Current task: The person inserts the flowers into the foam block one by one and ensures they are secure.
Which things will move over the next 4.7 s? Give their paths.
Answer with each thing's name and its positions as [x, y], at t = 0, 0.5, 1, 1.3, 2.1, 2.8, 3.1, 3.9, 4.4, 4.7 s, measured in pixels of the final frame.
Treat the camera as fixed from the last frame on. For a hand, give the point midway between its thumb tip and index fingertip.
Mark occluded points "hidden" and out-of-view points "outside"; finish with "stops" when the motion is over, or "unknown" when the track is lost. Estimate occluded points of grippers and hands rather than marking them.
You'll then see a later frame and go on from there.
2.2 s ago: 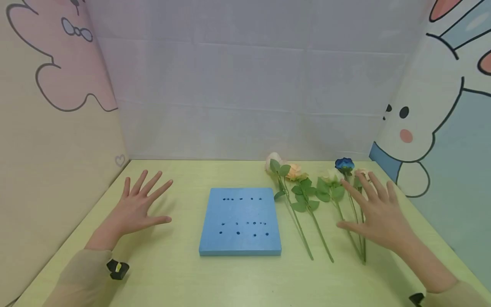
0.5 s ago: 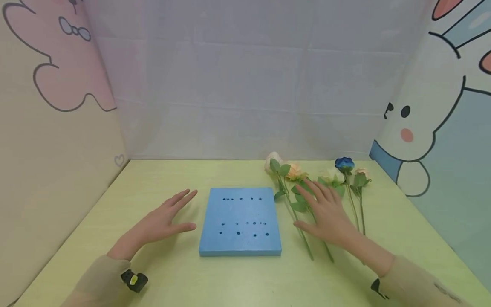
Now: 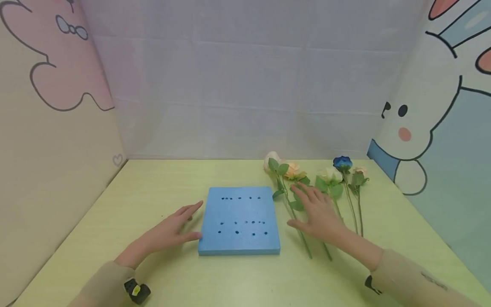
large pale pink rose: [283, 185] [283, 185] [283, 185] [283, 185] [283, 172] [269, 138] [264, 128] [247, 120] [237, 121] [233, 122]
right hand: [289, 203] [286, 206] [287, 205] [286, 206] [289, 195] [277, 167] [268, 160] [241, 151] [229, 156] [224, 158]

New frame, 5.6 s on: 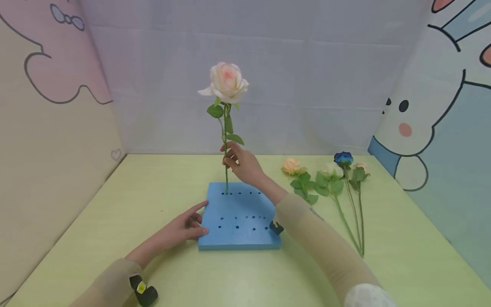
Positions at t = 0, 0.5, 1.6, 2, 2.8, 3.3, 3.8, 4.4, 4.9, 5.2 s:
large pale pink rose: [226, 119] [225, 124] [218, 131] [222, 131] [221, 131] [224, 131] stops
right hand: [221, 155] [220, 159] [218, 168] stops

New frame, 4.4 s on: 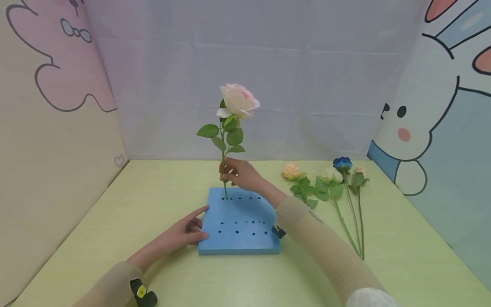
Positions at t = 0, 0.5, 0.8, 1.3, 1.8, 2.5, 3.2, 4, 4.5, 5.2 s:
right hand: [220, 176] [220, 176] [219, 175] [224, 174] [235, 178] [271, 180] [296, 191] [308, 207] [308, 211] [306, 213]

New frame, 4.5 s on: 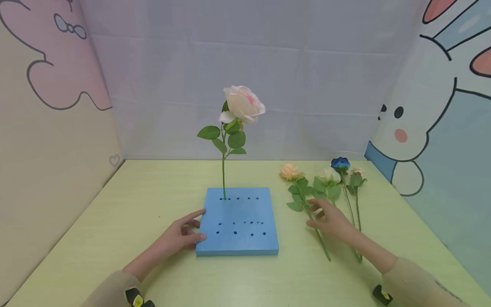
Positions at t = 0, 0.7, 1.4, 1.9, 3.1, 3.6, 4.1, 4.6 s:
peach rose: [305, 204] [303, 204] [299, 198] [294, 187] [279, 162] [274, 148] [269, 139] [262, 139]
right hand: [306, 212] [304, 213] [305, 205] [301, 198] [284, 178] [275, 167] [267, 160] [260, 160]

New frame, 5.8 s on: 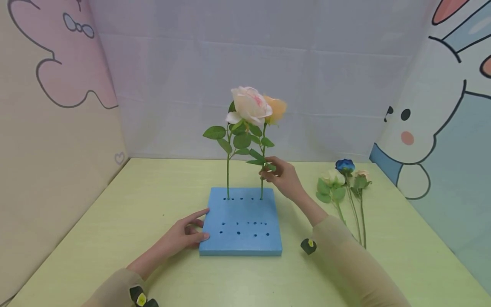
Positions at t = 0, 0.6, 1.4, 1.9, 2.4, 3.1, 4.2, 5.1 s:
right hand: [259, 168] [259, 170] [259, 170] [259, 170] [259, 170] [259, 170] [261, 172] [282, 176]

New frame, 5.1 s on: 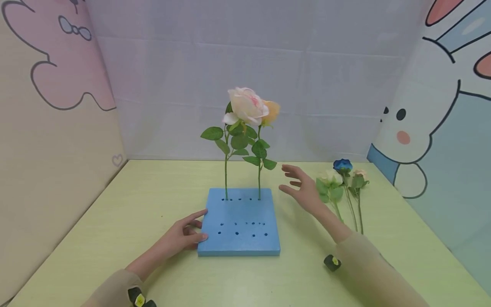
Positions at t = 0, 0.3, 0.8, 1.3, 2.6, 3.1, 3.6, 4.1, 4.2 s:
cream white rose: [336, 206] [336, 206] [336, 206] [336, 206] [336, 206] [334, 210] [332, 205] [331, 195] [329, 193]
right hand: [280, 176] [288, 177] [303, 182] [319, 189] [334, 211] [335, 216] [331, 212] [329, 202] [328, 201]

